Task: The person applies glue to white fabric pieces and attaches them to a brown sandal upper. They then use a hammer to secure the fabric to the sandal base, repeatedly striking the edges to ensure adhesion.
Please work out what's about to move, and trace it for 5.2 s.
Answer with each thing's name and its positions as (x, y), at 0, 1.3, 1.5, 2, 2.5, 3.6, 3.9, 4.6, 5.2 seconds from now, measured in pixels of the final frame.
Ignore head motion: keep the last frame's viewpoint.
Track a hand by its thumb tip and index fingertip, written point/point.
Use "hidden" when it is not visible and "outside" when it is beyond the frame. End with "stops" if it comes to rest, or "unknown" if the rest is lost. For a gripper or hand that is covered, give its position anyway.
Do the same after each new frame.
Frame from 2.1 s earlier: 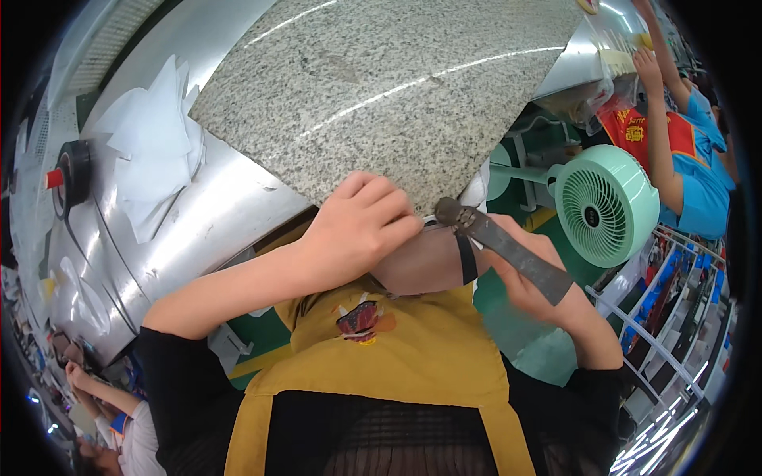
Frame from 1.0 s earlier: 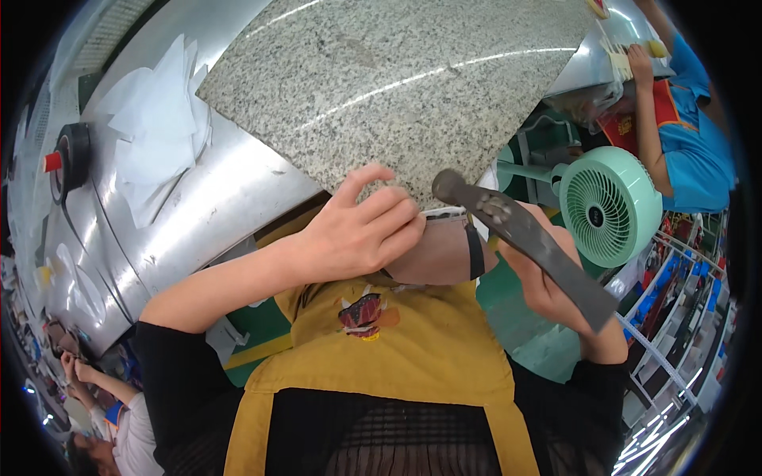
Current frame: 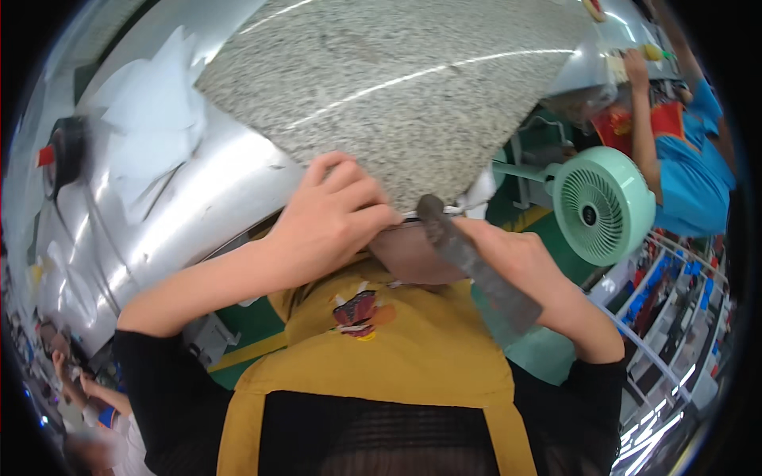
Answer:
metal hammer with wooden handle: (464, 252) (442, 260) (452, 252) (476, 227) (491, 236) (482, 253) (476, 249) (465, 257) (494, 239)
left hand: (370, 232)/(394, 220) (367, 230)/(385, 224) (362, 231)/(380, 224) (381, 226)/(386, 222) (396, 230)/(407, 223) (383, 237)/(400, 227) (378, 239)/(397, 229) (372, 241)/(386, 232) (408, 221)/(411, 217)
right hand: (459, 273)/(454, 228) (445, 277)/(437, 230) (446, 275)/(437, 230) (472, 251)/(464, 237) (481, 276)/(474, 225) (470, 279)/(459, 242) (475, 277)/(458, 234) (460, 281)/(452, 239) (491, 256)/(483, 238)

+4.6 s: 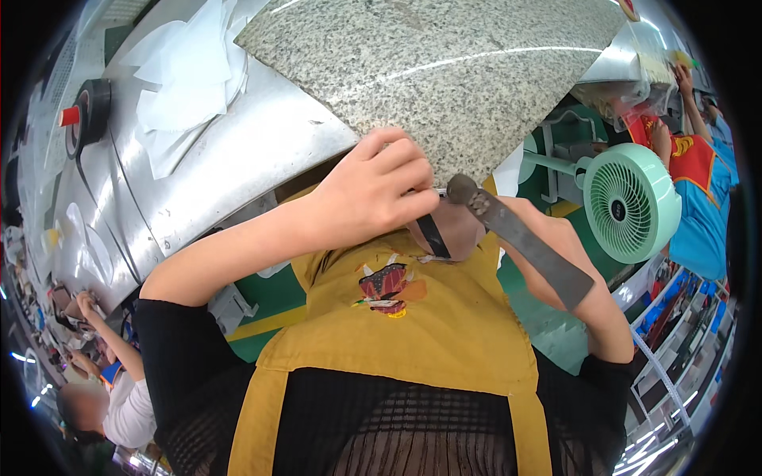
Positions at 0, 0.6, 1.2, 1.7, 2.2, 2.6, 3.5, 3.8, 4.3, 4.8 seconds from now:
metal hammer with wooden handle: (505, 225) (534, 209) (535, 211) (493, 228) (492, 229) (500, 218) (525, 217) (505, 223) (529, 211) (523, 217)
left hand: (410, 203)/(426, 194) (447, 186)/(452, 181) (426, 201)/(447, 189) (416, 198)/(439, 191) (413, 199)/(418, 194) (411, 191)/(420, 183) (434, 196)/(456, 187) (424, 193)/(446, 183) (425, 192)/(435, 189) (413, 195)/(434, 188)
right hand: (498, 249)/(492, 205) (530, 226)/(523, 208) (520, 241)/(510, 191) (501, 250)/(498, 203) (496, 239)/(482, 199) (493, 238)/(484, 201) (520, 246)/(510, 197) (505, 242)/(501, 201) (515, 242)/(508, 199) (509, 247)/(502, 195)

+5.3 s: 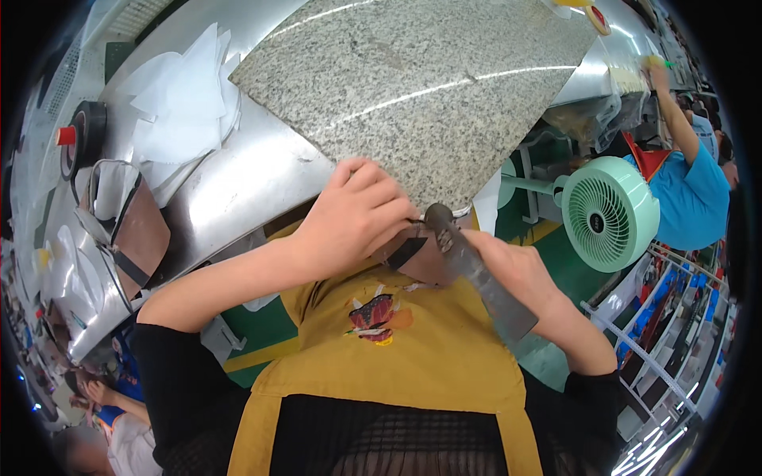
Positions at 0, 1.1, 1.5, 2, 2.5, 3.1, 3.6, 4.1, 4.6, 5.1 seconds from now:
metal hammer with wooden handle: (467, 261) (522, 220) (504, 237) (493, 242) (487, 243) (476, 239) (487, 227) (492, 233) (473, 107) (471, 110)
brown sandal upper with black straps: (417, 255) (439, 251) (434, 247) (431, 249) (427, 245) (420, 248) (426, 248) (428, 247) (433, 257) (443, 271)
left hand: (397, 226)/(409, 217) (410, 235)/(417, 226) (426, 214)/(431, 204) (409, 222)/(425, 212) (396, 227)/(421, 212) (395, 223)/(414, 211) (393, 226)/(409, 216) (393, 226)/(406, 217) (408, 233)/(415, 226) (432, 262)/(433, 249)
right hand: (467, 275)/(461, 235) (511, 247)/(499, 222) (497, 255)/(491, 220) (495, 263)/(482, 218) (484, 266)/(477, 221) (478, 257)/(469, 219) (481, 266)/(468, 215) (477, 268)/(468, 218) (484, 132)/(486, 98) (465, 264)/(466, 245)

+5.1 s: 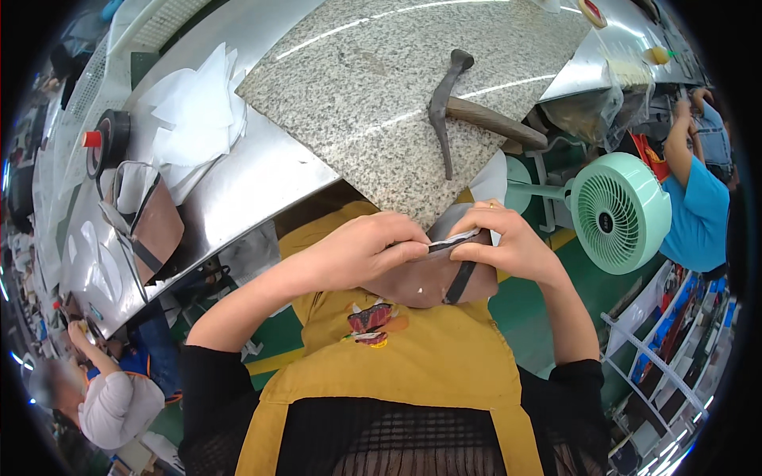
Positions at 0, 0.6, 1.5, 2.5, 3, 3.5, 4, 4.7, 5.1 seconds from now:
metal hammer with wooden handle: (455, 108) (455, 108) (493, 220) (488, 220) (462, 233) (476, 209) (481, 226) (468, 232) (479, 231)
brown sandal upper with black straps: (433, 267) (431, 237) (430, 242) (423, 243) (413, 244) (412, 246) (410, 248) (404, 252) (411, 249)
left hand: (421, 256)/(423, 245) (416, 213)/(428, 200) (407, 220)/(424, 207) (395, 226)/(409, 213) (389, 229)/(406, 214) (397, 223)/(401, 215) (395, 224)/(406, 216) (389, 227)/(400, 220) (391, 234)/(401, 224)
right hand: (456, 259)/(457, 242) (479, 187)/(485, 174) (500, 249)/(478, 204) (477, 249)/(468, 203) (470, 255)/(454, 210) (473, 235)/(461, 206) (484, 253)/(468, 209) (466, 259)/(456, 217) (467, 261)/(449, 219)

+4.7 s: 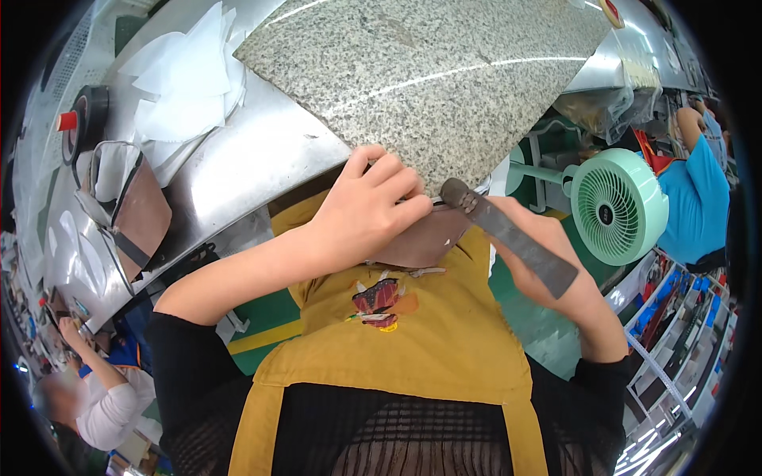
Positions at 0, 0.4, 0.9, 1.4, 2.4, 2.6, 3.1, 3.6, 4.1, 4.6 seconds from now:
metal hammer with wooden handle: (495, 223) (509, 223) (474, 100) (476, 104) (476, 104) (476, 104) (519, 208) (508, 217) (505, 213) (522, 205)
brown sandal upper with black straps: (421, 237) (429, 234) (428, 257) (410, 287) (430, 232) (425, 233) (423, 238) (417, 244) (414, 238) (416, 238)
left hand: (405, 209)/(419, 203) (407, 217)/(421, 208) (401, 242)/(413, 233) (408, 263)/(405, 254) (441, 196)/(441, 185) (433, 198)/(445, 188) (427, 208)/(452, 195) (429, 203)/(444, 193) (416, 213)/(433, 200) (417, 210)/(432, 198)
right hand: (490, 249)/(484, 206) (492, 252)/(478, 208) (486, 126)/(489, 96) (451, 259)/(451, 243) (473, 200)/(484, 186) (493, 145)/(505, 124) (515, 233)/(506, 187) (503, 241)/(498, 196) (507, 234)/(500, 192) (502, 235)/(496, 193)

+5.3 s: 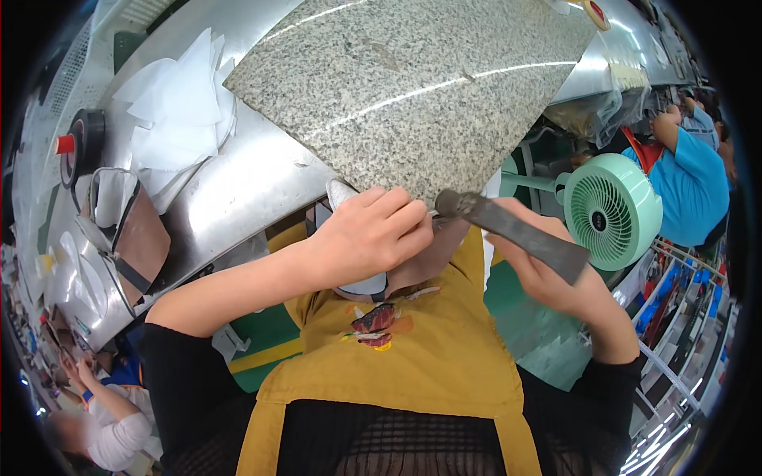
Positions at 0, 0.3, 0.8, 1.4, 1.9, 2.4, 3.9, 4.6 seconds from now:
metal hammer with wooden handle: (498, 221) (479, 241) (481, 236) (472, 241) (489, 220) (467, 240) (486, 145) (472, 128)
brown sandal upper with black straps: (407, 258) (407, 254) (406, 260) (405, 257) (410, 251) (406, 254) (427, 250) (388, 297)
left hand: (399, 236)/(422, 221) (392, 231)/(411, 211) (394, 238)/(404, 228) (381, 241)/(407, 220) (386, 243)/(400, 229) (382, 237)/(401, 225) (372, 245)/(395, 232) (357, 282)/(362, 274)
right hand: (494, 256)/(479, 210) (477, 259)/(471, 223) (487, 240)/(472, 216) (474, 250)/(460, 223) (477, 252)/(463, 212) (469, 255)/(451, 221) (474, 154)/(479, 128) (436, 288)/(419, 269)

